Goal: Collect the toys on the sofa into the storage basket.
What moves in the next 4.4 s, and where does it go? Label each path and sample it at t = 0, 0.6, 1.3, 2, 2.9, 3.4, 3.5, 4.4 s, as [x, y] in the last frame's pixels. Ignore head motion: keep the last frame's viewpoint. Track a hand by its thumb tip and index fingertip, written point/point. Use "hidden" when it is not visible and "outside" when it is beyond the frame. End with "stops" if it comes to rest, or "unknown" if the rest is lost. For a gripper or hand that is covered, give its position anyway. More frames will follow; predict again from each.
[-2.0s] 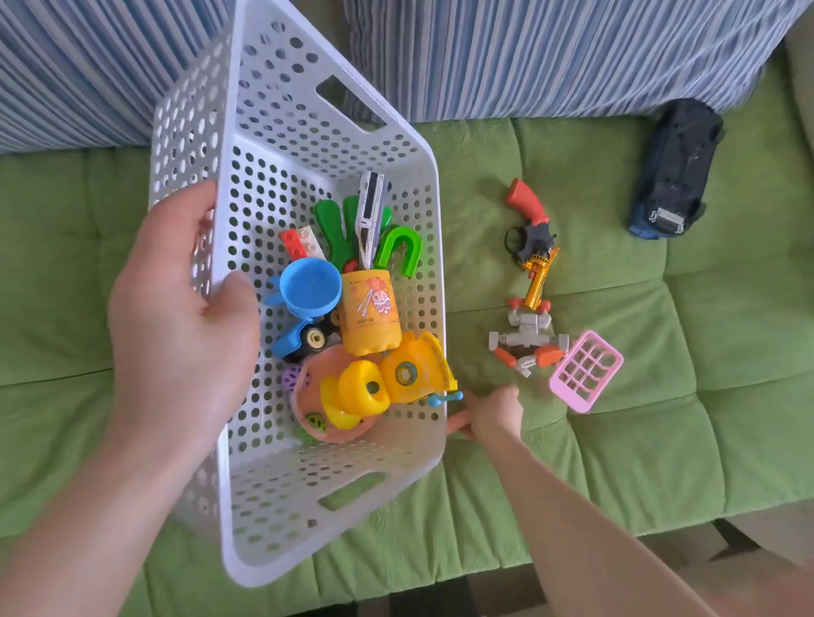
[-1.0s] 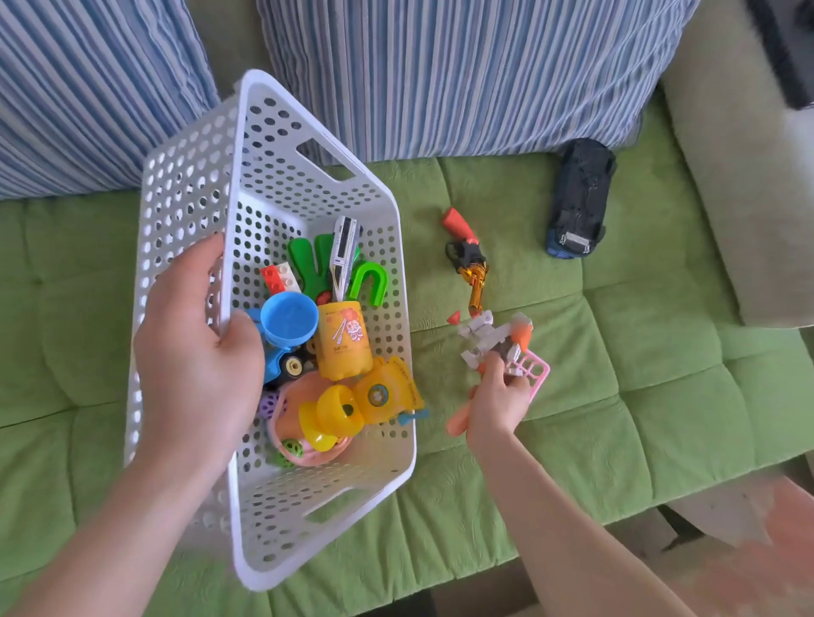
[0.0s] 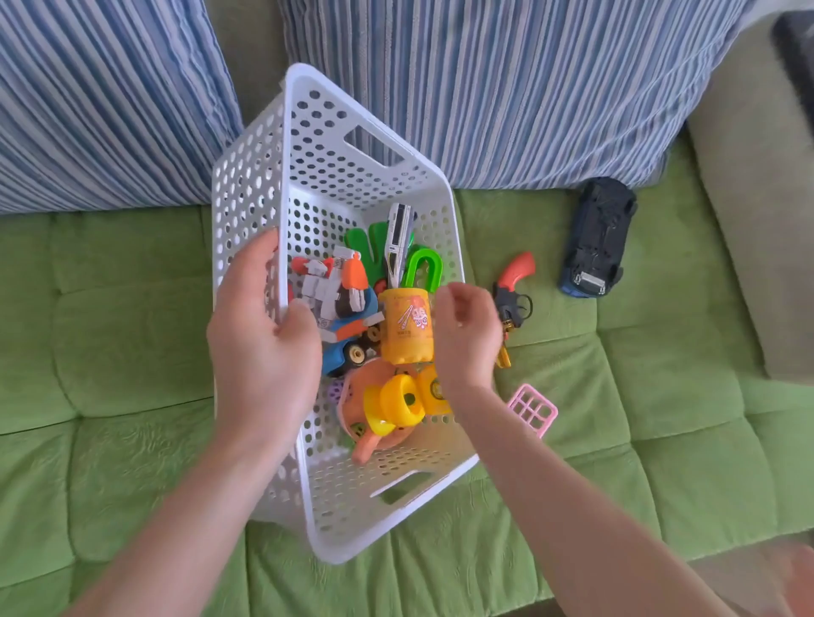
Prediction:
white perforated storage basket: [350, 318] [367, 302] [369, 329] [402, 359] [418, 328] [513, 270] [516, 265] [527, 266]
red, black and gold toy revolver: [510, 303] [506, 298] [402, 257] [508, 225] stops
small pink toy basket: [532, 411] [532, 411] [532, 411] [515, 420] [406, 208] stops
left hand: [296, 301]/[277, 221] [333, 311]/[324, 239] [331, 321]/[325, 246] [367, 350]/[372, 279] [371, 312]/[360, 232] [468, 265]/[459, 203] [465, 261]/[459, 198] [473, 263]/[468, 199]
right hand: [444, 289]/[443, 284] [497, 326]/[516, 301] [420, 280]/[432, 257] [520, 442]/[518, 448] [556, 293]/[552, 276] [614, 246]/[624, 256] [607, 240]/[615, 254] [613, 243]/[631, 229]

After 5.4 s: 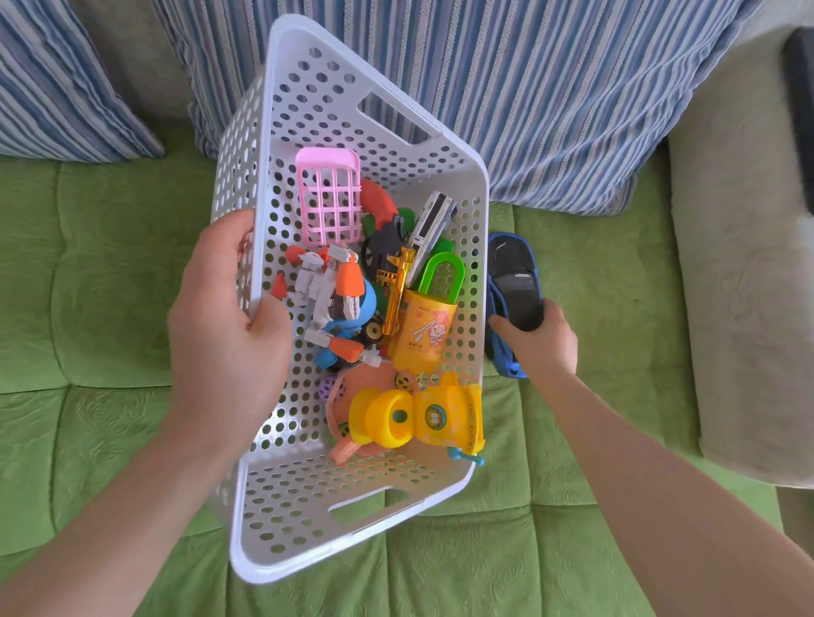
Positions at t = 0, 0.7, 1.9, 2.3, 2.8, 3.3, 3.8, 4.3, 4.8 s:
white perforated storage basket: [350, 305] [314, 312] [310, 304] [291, 309] outside hidden hidden hidden hidden
blue and black toy car: [514, 300] [384, 283] outside stops
left hand: [264, 295]/[262, 208] [246, 261]/[216, 208] [178, 293]/[170, 218] [131, 293]/[130, 228] outside unknown
right hand: [494, 315]/[528, 309] [352, 331]/[367, 337] [441, 291]/[449, 275] [418, 329]/[416, 359] [184, 253]/[177, 272] unknown

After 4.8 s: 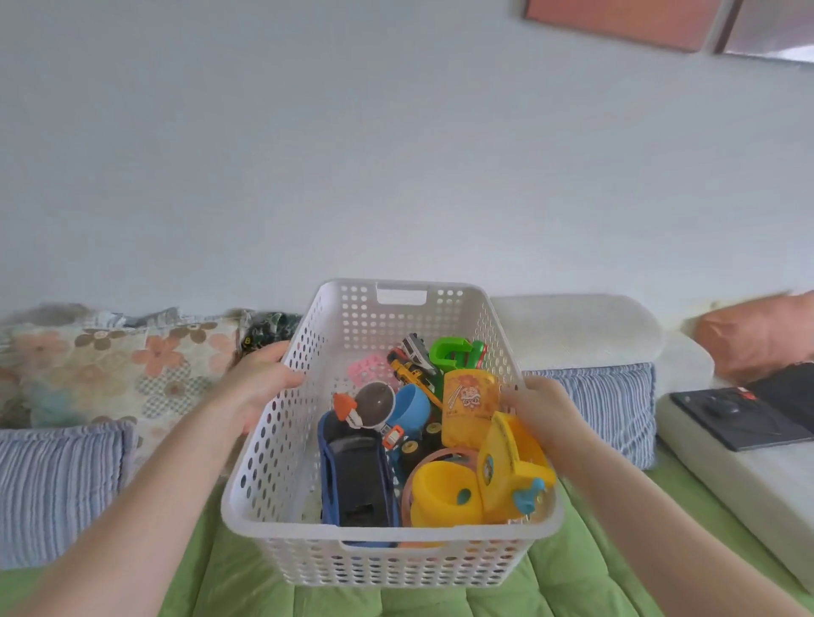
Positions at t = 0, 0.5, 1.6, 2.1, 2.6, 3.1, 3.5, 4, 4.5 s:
white perforated storage basket: [394, 430] [428, 425] outside hidden hidden hidden hidden hidden hidden
left hand: [302, 377]/[310, 343] [352, 350]/[373, 325] [687, 546]/[758, 521] unknown
right hand: [501, 400]/[490, 403] [560, 421]/[542, 402] unknown

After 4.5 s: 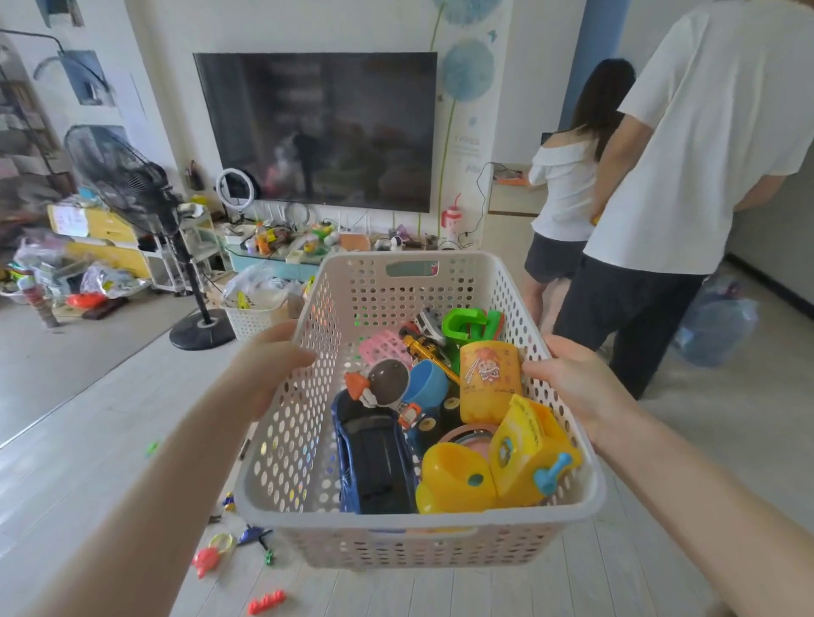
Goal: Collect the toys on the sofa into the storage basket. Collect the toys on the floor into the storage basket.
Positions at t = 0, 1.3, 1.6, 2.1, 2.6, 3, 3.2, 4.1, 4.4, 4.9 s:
white perforated storage basket: [417, 407] [299, 304] [256, 320] [255, 396] [311, 516] [342, 590] [349, 613] outside outside outside
yellow gear-shaped block: hidden [351, 537] [351, 537] [351, 537] [351, 537] [351, 537] [351, 537] [353, 565] [299, 597] [276, 613]
red-orange gear-shaped block: [266, 602] [266, 602] [266, 602] [266, 602] [266, 602] [266, 602] [266, 602] [266, 602] [263, 603] [248, 603]
left hand: [314, 358]/[321, 329] [241, 316]/[224, 306] [215, 332]/[187, 330] [242, 453]/[204, 465] [323, 581]/[288, 599] outside outside outside outside outside
right hand: [522, 364]/[508, 345] [324, 274]/[314, 268] [270, 289]/[257, 286] [236, 356]/[220, 354] [283, 476]/[280, 480] [313, 551]/[312, 556] [320, 574]/[320, 578] [346, 571]/[339, 560] [298, 578]/[296, 582] [280, 590]/[280, 598]

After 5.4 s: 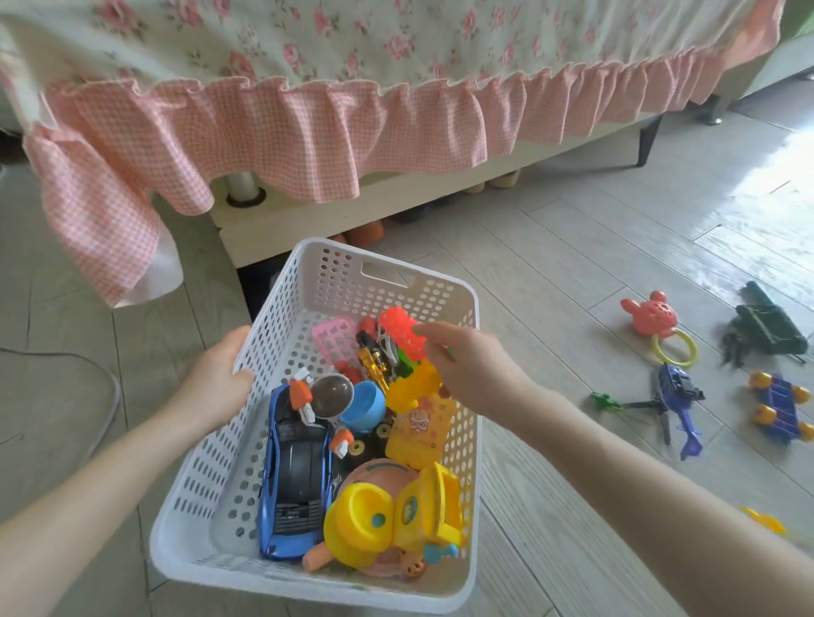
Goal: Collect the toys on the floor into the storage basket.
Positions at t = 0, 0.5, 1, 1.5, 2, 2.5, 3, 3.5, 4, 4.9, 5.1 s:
white perforated storage basket: [343, 430] [349, 421] [452, 377] [496, 345] [519, 334] [499, 334] [509, 335] [511, 335] [505, 343] [511, 337] [510, 333]
yellow gear-shaped block: [413, 387] [556, 367] stops
red-orange gear-shaped block: [403, 332] [516, 309] stops
blue toy helicopter: [678, 401] [678, 401] [678, 401] [678, 401] [678, 401] [681, 404] [728, 276] [566, 287] stops
pink rattle with yellow ring: [658, 322] [658, 322] [658, 322] [658, 322] [658, 322] [658, 322] [658, 322] [658, 322] [666, 313] [640, 245] [778, 264]
left hand: [249, 365]/[267, 322] [249, 359]/[272, 325] [365, 308]/[385, 285] [414, 281]/[417, 262] [437, 279]/[437, 263] [444, 278]/[445, 264] [447, 281]/[448, 266] [448, 281]/[452, 268] [442, 284]/[445, 265] [447, 281]/[451, 265] [452, 279]/[455, 264]
right hand: [431, 337]/[406, 324] [472, 442]/[461, 457] [597, 408]/[589, 424] [634, 356]/[644, 368] [645, 346]/[659, 356] [657, 362]/[664, 351] [700, 268]/[694, 250] [611, 253]/[601, 245] [663, 361]/[661, 347] [596, 299]/[592, 280] [683, 323]/[683, 313]

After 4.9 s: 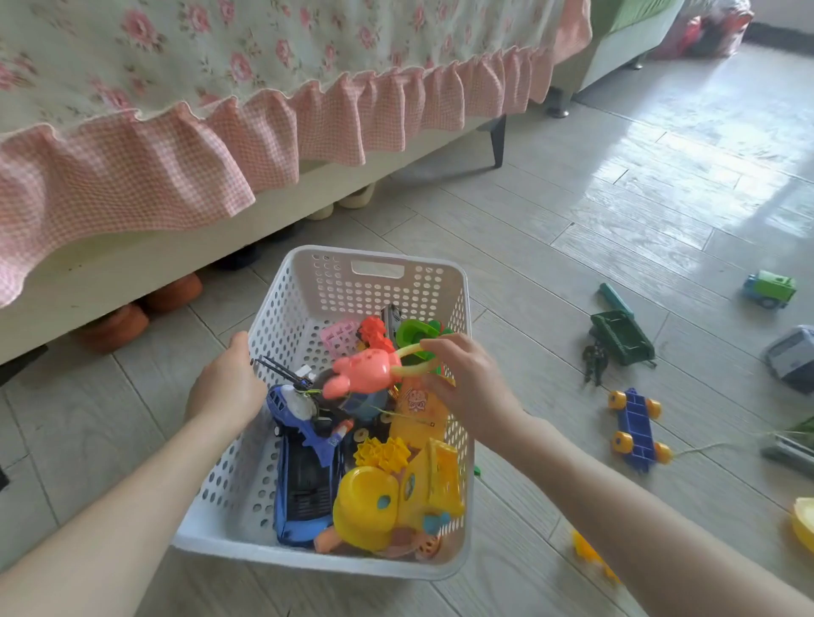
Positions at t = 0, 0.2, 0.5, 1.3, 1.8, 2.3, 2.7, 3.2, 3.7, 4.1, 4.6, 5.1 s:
white perforated storage basket: [346, 417] [343, 413] [365, 417] [374, 419] [424, 428] [438, 438] [456, 445] stops
pink rattle with yellow ring: [374, 371] [526, 418] stops
yellow gear-shaped block: [589, 551] [589, 551] [592, 537] [545, 528] [540, 365] [481, 461] [481, 461] [481, 461] [481, 461] [481, 461] [481, 461] hidden
small green toy piece: [477, 471] [477, 471] [490, 470] [523, 468] [531, 329] [419, 369] stops
shiny green toy with a string: outside outside outside outside outside outside outside [759, 424] [683, 403] [631, 389] [576, 374] [430, 451]
left hand: [240, 372]/[248, 346] [245, 368]/[254, 342] [271, 362]/[281, 357] [281, 354]/[294, 346] [327, 352]/[341, 334] [351, 371]/[344, 351] [611, 372]/[619, 379] [540, 338]/[545, 373] [561, 310]/[593, 312] [600, 328]/[635, 327] [616, 406]/[598, 341] [488, 440]/[491, 408]
right hand: [422, 368]/[417, 341] [520, 378]/[522, 361] [561, 529]/[592, 516] [499, 479]/[511, 454] [496, 344]/[522, 300] [534, 373]/[522, 362] [607, 348]/[595, 315] [582, 345]/[563, 361] [587, 377]/[572, 387] [593, 422]/[592, 448] [663, 305]/[640, 291] [614, 348]/[602, 328]

